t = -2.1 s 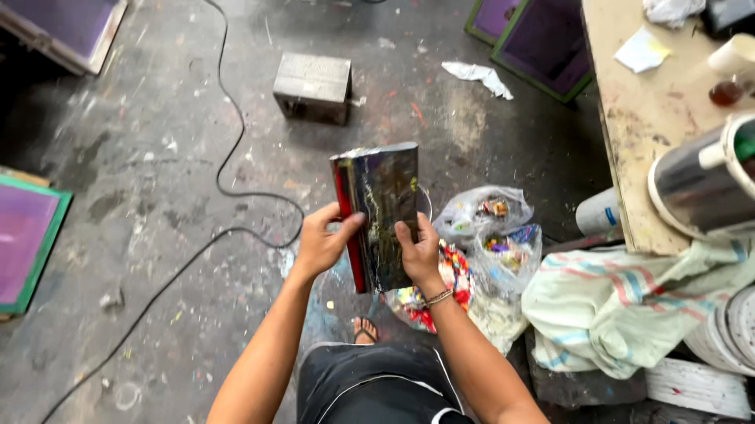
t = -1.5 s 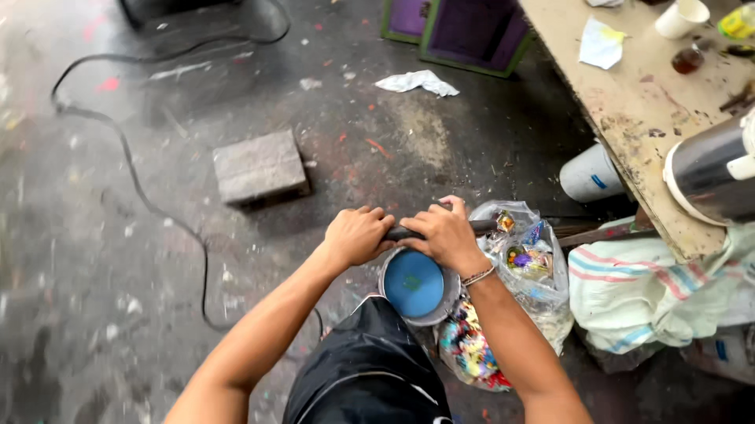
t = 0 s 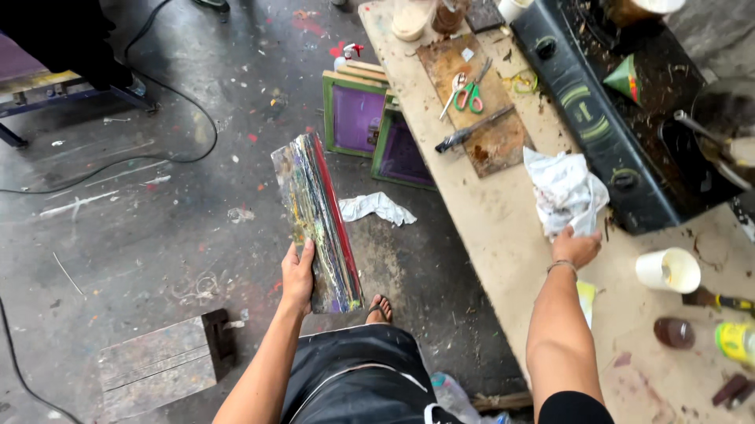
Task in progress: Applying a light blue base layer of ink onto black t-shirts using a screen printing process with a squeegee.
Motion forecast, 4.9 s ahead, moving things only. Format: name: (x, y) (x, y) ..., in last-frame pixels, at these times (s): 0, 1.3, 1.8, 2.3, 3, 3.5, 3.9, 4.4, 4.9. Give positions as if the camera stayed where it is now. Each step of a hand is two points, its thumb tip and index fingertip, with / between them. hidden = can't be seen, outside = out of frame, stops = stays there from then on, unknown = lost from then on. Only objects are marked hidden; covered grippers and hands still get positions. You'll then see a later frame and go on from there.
paint-stained squeegee with red blade: (316, 224) (111, 375) outside outside outside outside outside outside hidden
stained white cloth rag: (565, 192) (88, 355) outside outside outside outside outside outside outside
left hand: (308, 239)/(314, 240) (128, 418)/(118, 423) outside outside outside outside outside outside unknown
right hand: (567, 225)/(590, 229) (112, 295)/(117, 291) outside outside outside outside outside outside unknown

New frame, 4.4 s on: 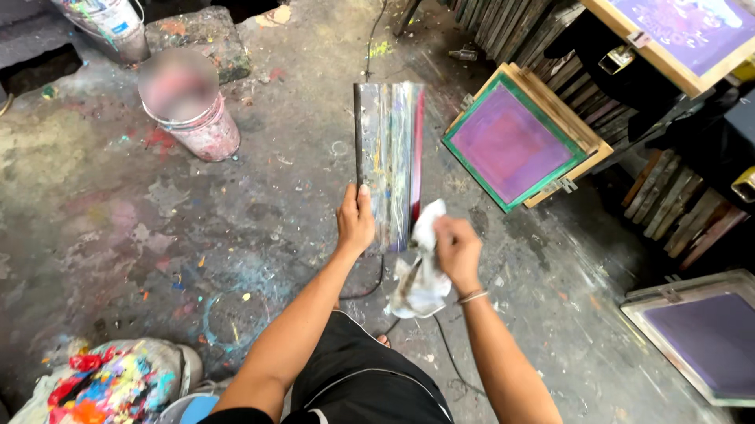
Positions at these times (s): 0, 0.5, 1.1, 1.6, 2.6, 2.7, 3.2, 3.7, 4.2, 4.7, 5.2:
paint-stained squeegee with red blade: (388, 165) (429, 74) outside outside outside outside outside outside outside outside outside
stained white cloth rag: (421, 269) (444, 157) (490, 76) outside outside outside outside outside outside stops
left hand: (362, 188)/(367, 201) (408, 66)/(416, 88) outside outside outside outside outside outside outside outside outside
right hand: (436, 225)/(436, 225) (441, 83)/(430, 83) (514, 31)/(507, 26) outside outside outside outside outside outside outside outside

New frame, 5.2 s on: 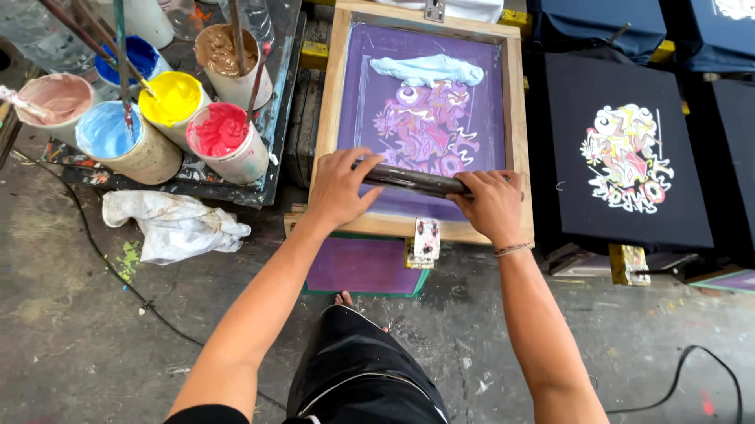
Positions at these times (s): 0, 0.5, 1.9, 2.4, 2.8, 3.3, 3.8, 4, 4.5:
paint-stained squeegee with red blade: (415, 181) (433, 173) (440, 90) (437, 193) (435, 183) (452, 190) (440, 83) (451, 190) (456, 195)
left hand: (380, 190)/(382, 161) (384, 177)/(378, 150) (394, 96)/(384, 82) (382, 183)/(374, 183) (395, 192)/(387, 179) (442, 247)/(427, 275) (442, 248)/(424, 276) (433, 250)/(415, 274) (326, 168)/(308, 175)
right hand: (452, 199)/(458, 182) (471, 194)/(494, 163) (480, 109)/(500, 92) (488, 205)/(504, 194) (488, 200)/(502, 185) (458, 191)/(437, 180) (452, 91)/(433, 81) (459, 182)/(438, 176) (513, 204)/(523, 187)

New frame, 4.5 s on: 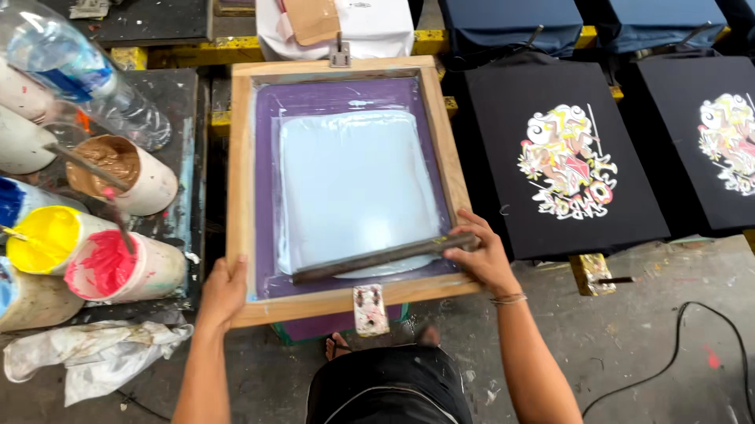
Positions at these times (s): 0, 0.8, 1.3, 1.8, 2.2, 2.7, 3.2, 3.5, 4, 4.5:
paint-stained squeegee with red blade: (387, 257) (633, 220) (630, 205) (635, 214) (679, 226) (672, 230) (634, 90) (629, 133) (620, 100) (656, 233)
wooden printing screen with purple mesh: (352, 188) (581, 163) (590, 152) (602, 154) (654, 162) (663, 158) (666, 138) stops
left hand: (245, 257)/(232, 262) (513, 230)/(495, 233) (531, 218)/(506, 222) (527, 228)/(507, 235) (554, 232)/(528, 233) (572, 241)/(546, 233) (592, 108)/(583, 94) (596, 142)/(581, 140) (579, 112)/(567, 103) (604, 244)/(607, 241)
right hand: (446, 256)/(453, 234) (698, 210)/(693, 196) (690, 198)/(686, 187) (697, 206)/(699, 192) (740, 216)/(738, 201) (728, 223)/(735, 207) (659, 107)/(689, 81) (661, 140)/(680, 123) (647, 112)/(677, 88) (699, 240)/(720, 225)

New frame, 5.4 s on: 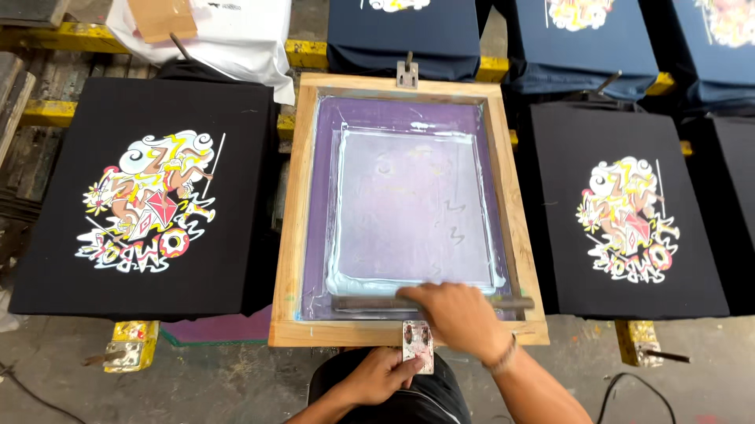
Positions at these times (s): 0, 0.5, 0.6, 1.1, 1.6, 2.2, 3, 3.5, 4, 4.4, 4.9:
paint-stained squeegee with red blade: (432, 304) (423, 274) (425, 305) (448, 306) (521, 295) (501, 273) (491, 242) (470, 165) (470, 133) (479, 274) (483, 275)
wooden printing screen with purple mesh: (406, 206) (391, 199) (391, 204) (415, 220) (471, 209) (461, 195) (455, 187) stops
left hand: (422, 359)/(406, 384) (404, 360)/(385, 385) (399, 365)/(380, 386) (292, 275)/(287, 288) (355, 271)/(350, 277) (364, 258)/(354, 266) (442, 243)/(429, 224) (429, 162)/(411, 156) (423, 146)/(411, 132) (422, 276)/(417, 265) (480, 350)/(454, 359)
right hand: (428, 299)/(398, 283) (425, 270)/(395, 261) (427, 306)/(408, 294) (519, 313)/(529, 293) (590, 314)/(599, 298) (560, 283)/(569, 268) (532, 252)/(555, 225) (514, 175)/(534, 162) (509, 157)/(532, 133) (529, 283)/(548, 270) (491, 282)/(463, 269)

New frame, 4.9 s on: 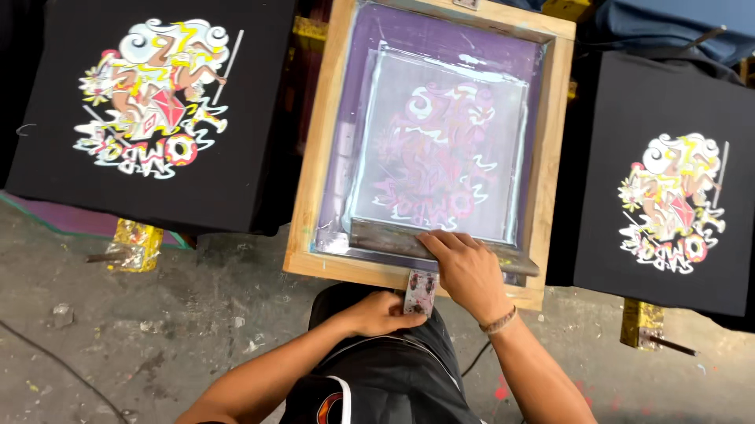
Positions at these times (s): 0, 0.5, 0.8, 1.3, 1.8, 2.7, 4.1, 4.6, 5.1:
paint-stained squeegee with red blade: (441, 246) (454, 255) (457, 123) (443, 264) (549, 302) (527, 257) (526, 65) (498, 245) (512, 247)
wooden printing screen with purple mesh: (434, 141) (431, 150) (425, 151) (423, 164) (516, 187) (501, 160) (492, 139) stops
left hand: (422, 320)/(396, 323) (433, 326)/(411, 348) (426, 315)/(406, 337) (304, 235)/(303, 235) (366, 233)/(360, 236) (382, 210)/(367, 224) (471, 69)/(457, 49) (428, 241)/(429, 235) (477, 268)/(464, 256)
right hand: (448, 254)/(421, 236) (454, 252)/(432, 234) (465, 134)/(440, 114) (506, 289)/(519, 268) (621, 336)/(637, 317) (584, 274)/(601, 255) (571, 93)/(603, 77) (553, 270)/(574, 260) (551, 259)/(574, 255)

